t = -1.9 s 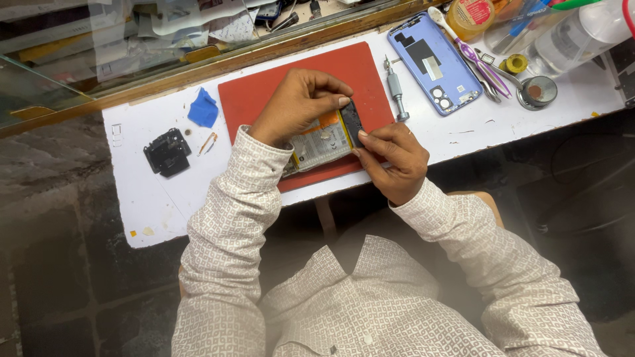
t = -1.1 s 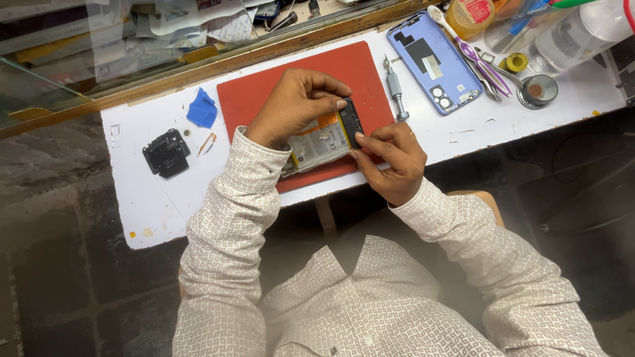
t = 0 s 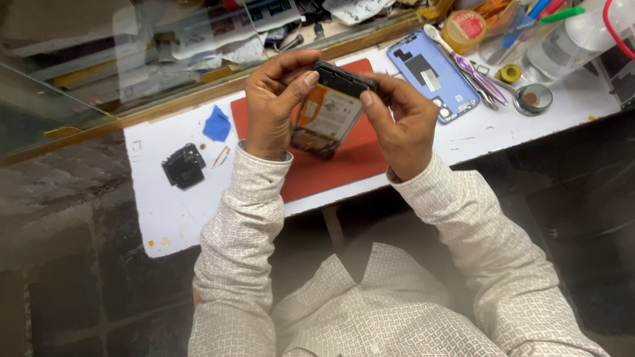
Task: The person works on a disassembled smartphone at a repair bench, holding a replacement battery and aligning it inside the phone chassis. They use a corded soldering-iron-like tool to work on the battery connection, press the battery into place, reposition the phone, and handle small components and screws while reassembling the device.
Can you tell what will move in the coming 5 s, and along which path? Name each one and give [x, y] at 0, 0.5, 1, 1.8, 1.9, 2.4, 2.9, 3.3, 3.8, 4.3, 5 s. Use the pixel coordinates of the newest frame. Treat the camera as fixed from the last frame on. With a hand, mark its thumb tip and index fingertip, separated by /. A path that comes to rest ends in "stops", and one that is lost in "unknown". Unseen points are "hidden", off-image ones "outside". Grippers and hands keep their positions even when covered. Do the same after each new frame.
opened smartphone with exposed battery: [330, 112] [327, 98] [327, 99] [325, 100] [325, 99] [325, 103] [327, 106] [329, 105] [329, 105] [329, 106] [330, 115]
left hand: [315, 78]/[314, 55] [310, 68]/[313, 42] [313, 69]/[312, 51] [310, 69]/[309, 51] [309, 68]/[309, 52] [311, 69]/[306, 58] [315, 73]/[315, 52] [316, 73]/[316, 57] [315, 76]/[317, 50] [318, 75]/[325, 64] [331, 90]/[335, 78]
right hand: [366, 97]/[365, 78] [360, 69]/[364, 44] [360, 72]/[364, 64] [353, 77]/[358, 62] [352, 77]/[357, 61] [355, 74]/[361, 64] [359, 79]/[362, 65] [359, 86]/[364, 71] [360, 87]/[366, 65] [358, 94]/[366, 78] [346, 97]/[357, 93]

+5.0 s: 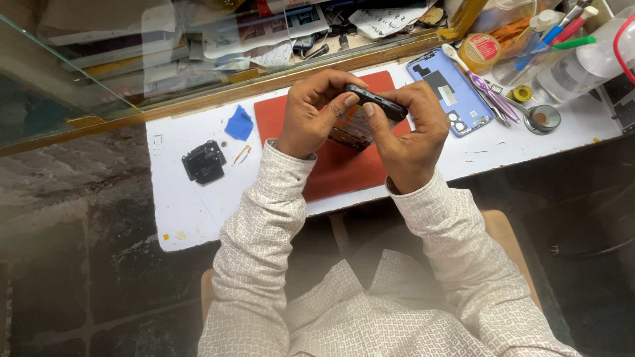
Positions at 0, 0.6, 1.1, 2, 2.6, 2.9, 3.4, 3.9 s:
opened smartphone with exposed battery: [358, 119] [360, 120] [359, 120] [383, 109] [344, 152] [339, 159] [345, 163] [345, 163]
grey precision screwdriver: hidden hidden hidden hidden [410, 109] [410, 109] [410, 106] [372, 97]
left hand: [355, 97]/[358, 86] [352, 98]/[363, 84] [351, 100]/[356, 88] [367, 107]/[353, 65] [323, 192]/[313, 137] [317, 193]/[306, 144] [331, 180]/[315, 135] [338, 93]/[347, 89]
right hand: [369, 104]/[381, 101] [371, 109]/[383, 101] [374, 115]/[378, 97] [428, 94]/[424, 92] [380, 145]/[379, 130] [386, 146]/[389, 136] [406, 114]/[418, 105] [378, 103]/[381, 93]

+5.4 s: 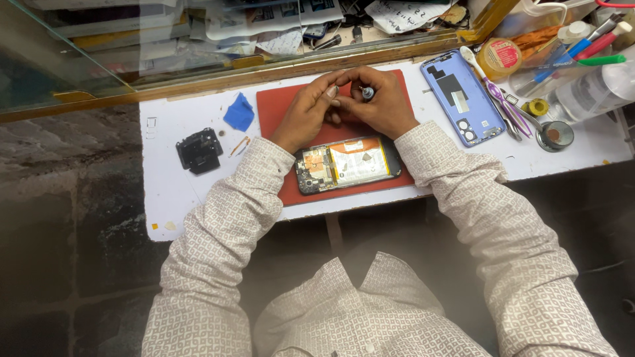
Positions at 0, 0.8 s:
left hand: [333, 90]/[344, 76] [337, 90]/[341, 110]

